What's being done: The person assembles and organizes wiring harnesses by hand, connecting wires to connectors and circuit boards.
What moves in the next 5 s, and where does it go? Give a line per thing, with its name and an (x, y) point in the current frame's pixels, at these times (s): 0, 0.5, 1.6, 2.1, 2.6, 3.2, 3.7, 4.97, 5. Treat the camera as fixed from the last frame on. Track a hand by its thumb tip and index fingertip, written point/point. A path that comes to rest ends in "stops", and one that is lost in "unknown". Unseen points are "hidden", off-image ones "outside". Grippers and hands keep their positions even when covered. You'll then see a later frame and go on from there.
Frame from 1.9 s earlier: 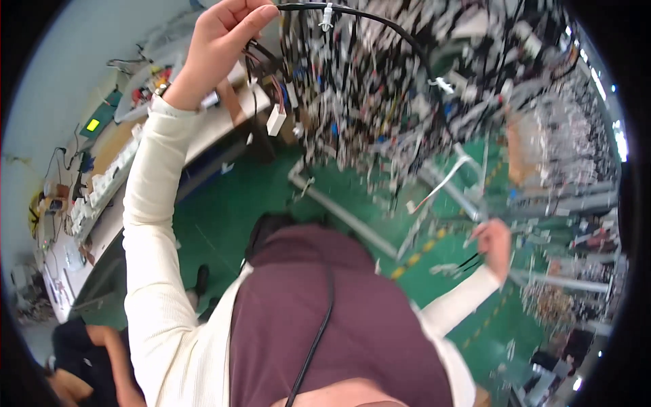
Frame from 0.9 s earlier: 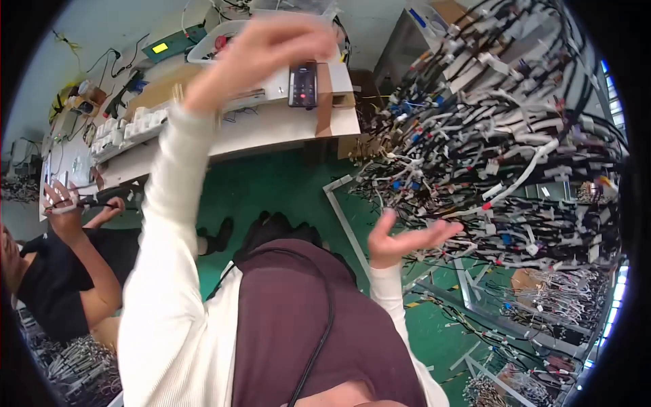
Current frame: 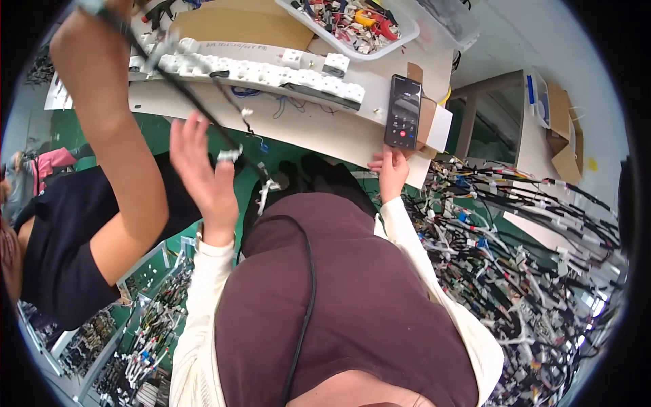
black smartphone: (403, 112) (401, 110) (409, 73) (405, 69) stops
black wiring harness with blue connector: (193, 102) (310, 42) (331, 72) (292, 63) (156, 105) (176, 112) (198, 117) (173, 102) (173, 103)
left hand: (225, 160)/(180, 124) (325, 49)/(310, 34) (321, 82)/(309, 63) (269, 89)/(279, 88) (158, 132)/(166, 127) (175, 129)/(183, 130) (197, 124)/(202, 122) (180, 112)/(189, 112) (180, 111)/(188, 111)
right hand: (388, 148)/(381, 149) (400, 142)/(409, 133) (415, 78)/(425, 48) outside/(364, 2) (210, 87)/(210, 88) (183, 65)/(181, 56) (272, 115)/(267, 102) (187, 86)/(186, 78) (185, 78)/(183, 70)

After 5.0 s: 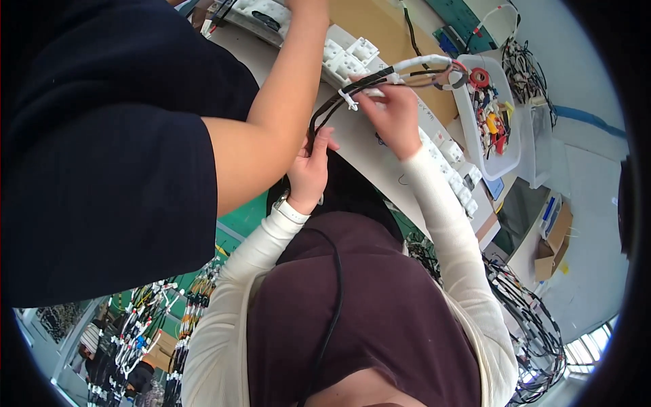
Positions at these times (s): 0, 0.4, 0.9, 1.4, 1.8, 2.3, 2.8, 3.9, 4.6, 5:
black wiring harness with blue connector: (320, 114) (310, 119) (317, 109) (314, 92) (334, 105) (347, 99) (336, 106) (316, 79) (336, 82) (333, 83)
left hand: (329, 133)/(334, 136) (320, 144)/(329, 147) (329, 132)/(338, 134) (353, 105)/(355, 93) (360, 135)/(365, 127) (366, 132)/(364, 128) (375, 137)/(379, 133) (334, 74)/(337, 68) (350, 76)/(333, 85) (348, 80)/(338, 91)
right hand: (355, 99)/(354, 85) (326, 74)/(321, 63) (331, 56)/(336, 42) (405, 106)/(393, 104) (455, 32)/(436, 23) (425, 50)/(413, 32) (400, 145)/(393, 126) (366, 64)/(365, 50) (357, 62)/(360, 57) (355, 61)/(358, 61)

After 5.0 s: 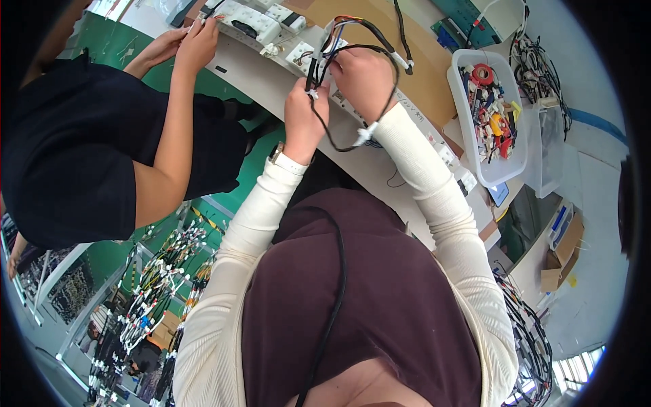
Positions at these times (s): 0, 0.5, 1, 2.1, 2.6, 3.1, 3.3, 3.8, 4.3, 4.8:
black wiring harness with blue connector: (312, 86) (302, 80) (310, 83) (295, 85) (323, 115) (381, 124) (362, 125) (388, 81) (410, 98) (423, 56)
left hand: (327, 83)/(319, 93) (321, 85)/(315, 95) (325, 89)/(315, 104) (323, 85)/(298, 84) (303, 82)/(327, 79) (337, 212)/(340, 193) (314, 178)/(338, 188) (329, 130)/(358, 131) (305, 182)/(303, 151) (318, 177)/(314, 172)
right hand: (334, 63)/(338, 62) (335, 66)/(342, 67) (340, 74)/(340, 69) (329, 64)/(338, 48) (316, 173)/(319, 186) (414, 79)/(361, 74) (382, 162)/(338, 125) (332, 170)/(326, 171) (369, 139)/(349, 151) (371, 147)/(356, 139)

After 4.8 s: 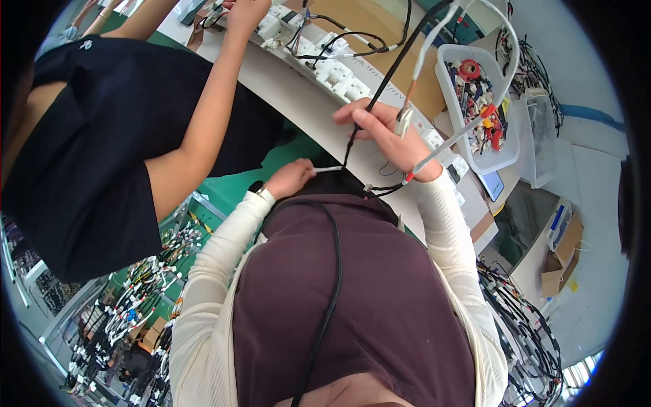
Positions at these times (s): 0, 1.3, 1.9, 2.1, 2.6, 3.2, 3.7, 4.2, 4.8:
black wiring harness with blue connector: (407, 46) (411, 55) (386, 79) (356, 100) (348, 88) (353, 81) (345, 43) (363, 45) (367, 62)
left hand: (312, 169)/(308, 165) (307, 96)/(305, 88) (316, 106)/(319, 112) (322, 123)/(323, 130) (320, 95)/(331, 104) (311, 76)/(332, 86) (331, 156)/(326, 162) (266, 196)/(266, 199) (357, 183)/(351, 174)
right hand: (356, 116)/(344, 112) (434, 182)/(441, 168) (359, 98)/(358, 90) (352, 107)/(351, 100) (353, 100)/(365, 91) (336, 94)/(332, 106) (343, 72)/(357, 77) (346, 73)/(366, 83) (397, 130)/(388, 120)

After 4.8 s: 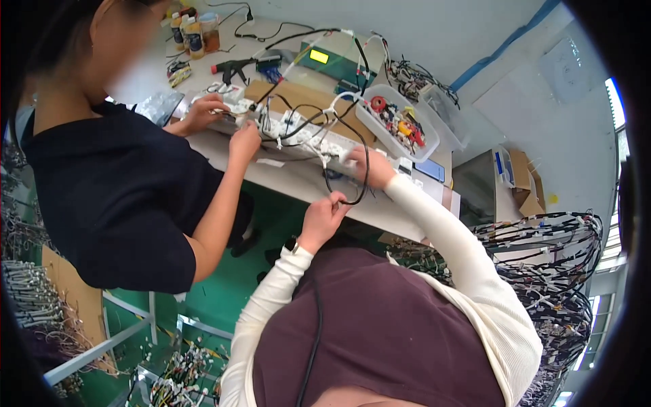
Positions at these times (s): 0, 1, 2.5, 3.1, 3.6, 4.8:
black wiring harness with blue connector: (320, 122) (342, 128) (306, 164) (307, 166) (295, 176) (301, 171)
left hand: (349, 205)/(342, 203) (376, 192)/(380, 184) (347, 179)/(344, 172) (348, 183)/(354, 171) (344, 190)/(347, 177) (347, 180)/(345, 173)
right hand: (355, 163)/(346, 160) (383, 126)/(377, 135) (371, 181)/(370, 173) (369, 185)/(369, 176) (372, 186)/(369, 178) (362, 177)/(362, 160)

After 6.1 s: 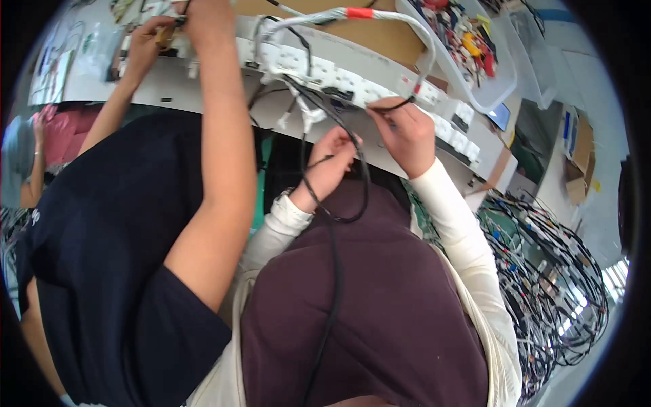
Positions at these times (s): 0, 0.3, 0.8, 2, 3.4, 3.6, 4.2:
black wiring harness with blue connector: (320, 104) (342, 102) (343, 81) (328, 91) (356, 129) (343, 125) (337, 112)
left hand: (362, 144)/(360, 143) (360, 150)/(363, 147) (354, 153)/(353, 155) (442, 234)/(454, 221) (422, 156)/(434, 150) (413, 149)/(424, 142) (422, 119)/(432, 113)
right hand: (380, 116)/(383, 111) (386, 117)/(387, 113) (385, 111)/(393, 107) (454, 227)/(454, 217) (454, 162)/(457, 159) (442, 149)/(447, 146) (448, 116)/(472, 105)

